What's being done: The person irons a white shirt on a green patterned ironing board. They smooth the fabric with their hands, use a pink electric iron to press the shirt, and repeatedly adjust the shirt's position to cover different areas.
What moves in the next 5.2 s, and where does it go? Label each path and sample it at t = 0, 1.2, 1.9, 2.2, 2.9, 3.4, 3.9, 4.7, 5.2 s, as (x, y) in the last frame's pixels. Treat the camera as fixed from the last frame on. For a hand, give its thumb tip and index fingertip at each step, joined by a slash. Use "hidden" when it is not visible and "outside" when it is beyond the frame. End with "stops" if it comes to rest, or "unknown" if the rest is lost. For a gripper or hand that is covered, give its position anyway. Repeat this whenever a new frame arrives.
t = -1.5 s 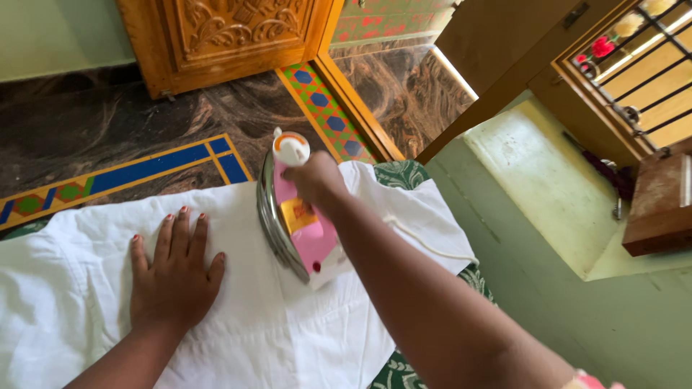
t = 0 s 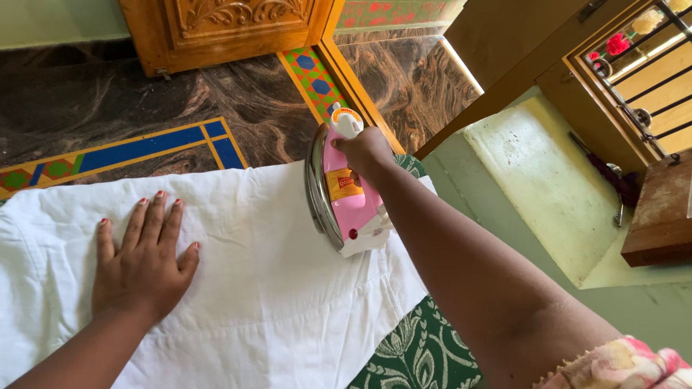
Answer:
pink electric iron: (345, 189) (317, 373) outside outside (350, 299) (347, 233) (297, 229) (316, 321) (330, 365)
left hand: (194, 245)/(176, 199) (186, 243)/(165, 196) (182, 246)/(163, 199) (223, 254)/(215, 206) (240, 270)/(233, 219) (236, 267)/(233, 221) (232, 259)/(225, 218) (217, 254)/(222, 214) (225, 266)/(211, 225)
right hand: (331, 143)/(349, 155) (299, 334)/(308, 323) (317, 355)/(346, 350) (300, 362)/(339, 350) (337, 242)/(358, 250) (329, 184)/(348, 186) (274, 182)/(298, 192) (284, 286)/(309, 276) (296, 332)/(319, 317)

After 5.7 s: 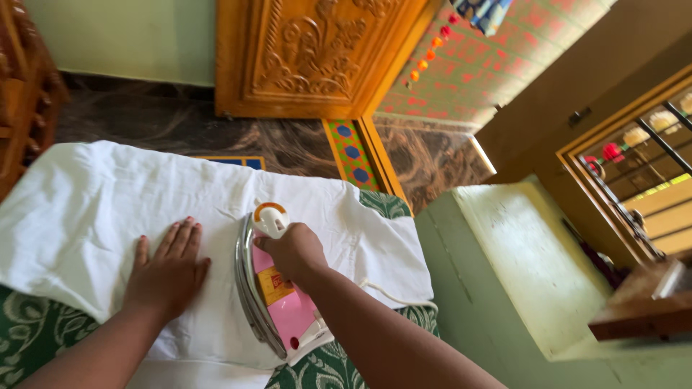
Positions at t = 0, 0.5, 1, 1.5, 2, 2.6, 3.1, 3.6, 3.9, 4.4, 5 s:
pink electric iron: (277, 286) (283, 282) (277, 317) (283, 296) (283, 233) (290, 221) (256, 255) (237, 272) (201, 249) (179, 256) (174, 216)
left hand: (204, 262)/(192, 226) (199, 288)/(193, 253) (177, 332)/(190, 302) (200, 331)/(180, 336) (243, 336)/(219, 289) (173, 319)/(163, 299) (71, 269)/outside (57, 273)/(48, 253) (62, 275)/(51, 255) (46, 287)/(35, 261) (52, 288)/(43, 260)
right hand: (256, 243)/(276, 256) (268, 234)/(290, 239) (267, 265)/(291, 266) (268, 253)/(290, 252) (267, 192)/(284, 198) (276, 186)/(290, 193) (220, 234)/(236, 219) (208, 272)/(214, 243) (153, 218)/(191, 208) (135, 253)/(160, 226) (130, 175)/(165, 183)

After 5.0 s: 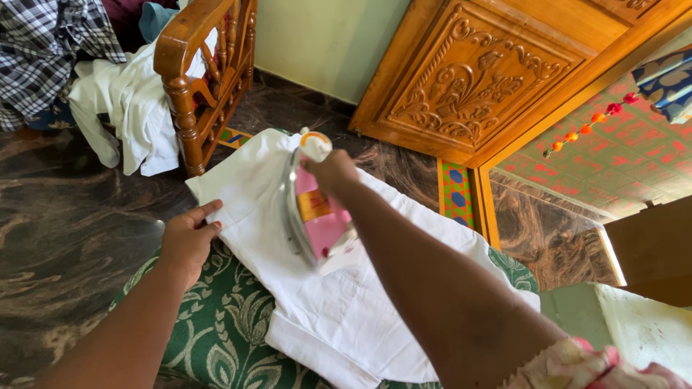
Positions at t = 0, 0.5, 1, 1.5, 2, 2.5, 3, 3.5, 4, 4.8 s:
pink electric iron: (317, 205) (295, 255) (331, 189) (321, 204) (293, 260) (350, 308) (362, 330) (370, 261) (354, 203) (315, 163)
left hand: (221, 226)/(222, 203) (213, 230)/(213, 205) (215, 232)/(209, 204) (209, 229)/(210, 207) (207, 221)/(209, 201) (215, 208)/(212, 195) (288, 226)/(280, 194) (288, 225)/(278, 192) (287, 229)/(277, 194) (278, 222)/(261, 188)
right hand: (303, 162)/(320, 177) (271, 217)/(294, 211) (307, 166)/(323, 153) (301, 179)/(309, 168) (270, 244)/(279, 225) (334, 290)/(339, 276) (349, 311)/(361, 295) (364, 237)/(380, 224) (343, 175)/(357, 162) (303, 132)/(323, 126)

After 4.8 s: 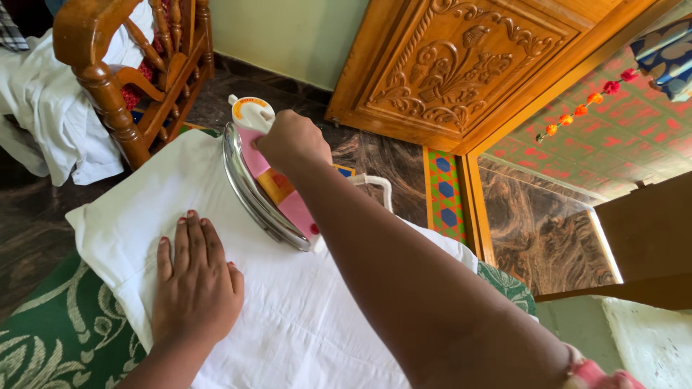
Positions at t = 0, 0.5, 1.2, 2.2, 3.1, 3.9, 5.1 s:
pink electric iron: (274, 182) (302, 190) (287, 207) (274, 233) outside (340, 378) (323, 340)
left hand: (226, 264)/(201, 222) (229, 266)/(204, 223) (231, 270)/(207, 227) (198, 262)/(167, 221) (244, 254)/(250, 218) (278, 298)/(283, 251) (272, 248)/(287, 207)
right hand: (253, 145)/(281, 134) (276, 163)/(295, 142) (260, 177)/(281, 158) (249, 198)/(278, 201) (349, 383)/(373, 368) (341, 324)/(374, 340) (331, 291)/(357, 308)

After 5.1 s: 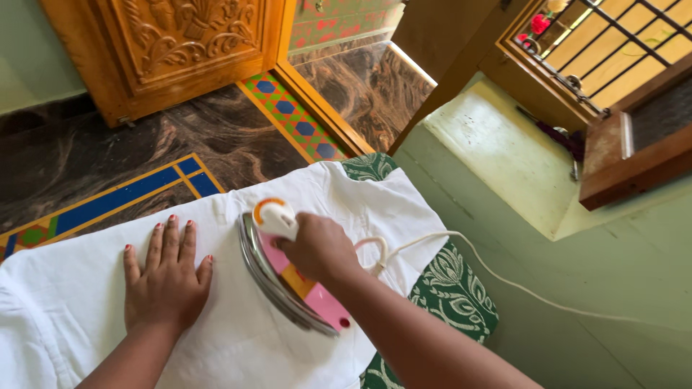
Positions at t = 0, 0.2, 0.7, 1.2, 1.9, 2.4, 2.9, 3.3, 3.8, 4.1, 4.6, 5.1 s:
pink electric iron: (294, 273) (275, 233) (292, 267) (302, 294) (305, 203) (332, 253) (301, 247) (280, 201) (286, 182) (322, 170) (478, 133) (534, 132)
left hand: (206, 258)/(187, 221) (208, 257)/(188, 221) (204, 261)/(181, 225) (208, 258)/(184, 222) (212, 258)/(189, 221) (210, 259)/(186, 221) (207, 257)/(184, 220) (210, 252)/(186, 216) (215, 250)/(193, 211) (209, 257)/(187, 221) (193, 254)/(171, 227) (335, 225)/(320, 197)
right hand: (272, 243)/(298, 237) (253, 204)/(277, 197) (266, 240)/(289, 235) (284, 273)/(309, 260) (289, 166)/(312, 171) (319, 206)/(334, 209) (283, 223)/(304, 208) (261, 184)/(285, 172) (253, 173)/(270, 161) (293, 172)/(301, 165) (484, 129)/(486, 129) (542, 125)/(546, 124)

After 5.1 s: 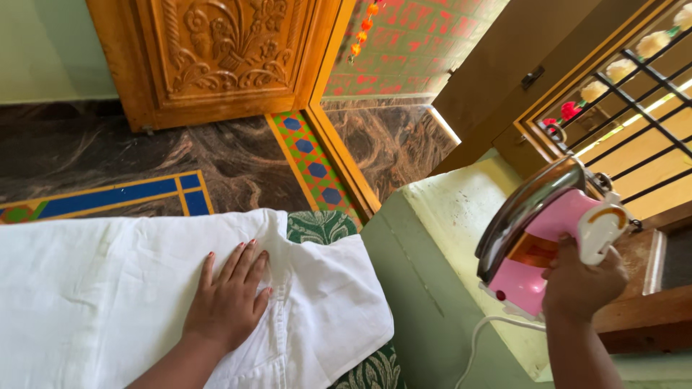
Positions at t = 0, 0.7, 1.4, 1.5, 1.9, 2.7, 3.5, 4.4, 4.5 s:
pink electric iron: (546, 242) (524, 206) (539, 223) (538, 221) (525, 217) stops
white shirt: (146, 305) (146, 305) (146, 305) (146, 305) (146, 305) (146, 305) (157, 335) (123, 323) (123, 324)
left hand: (268, 291)/(263, 250) (273, 295)/(268, 254) (273, 292)/(268, 251) (273, 293)/(268, 252) (272, 295)/(266, 255) outside outside outside outside
right hand: (564, 233)/(570, 233) (551, 208)/(558, 206) (533, 237)/(549, 235) (530, 235)/(545, 235) (509, 233)/(531, 234) (302, 289)/(327, 245) (307, 253)/(330, 233) (361, 358)/(365, 329) (353, 336)/(353, 314)

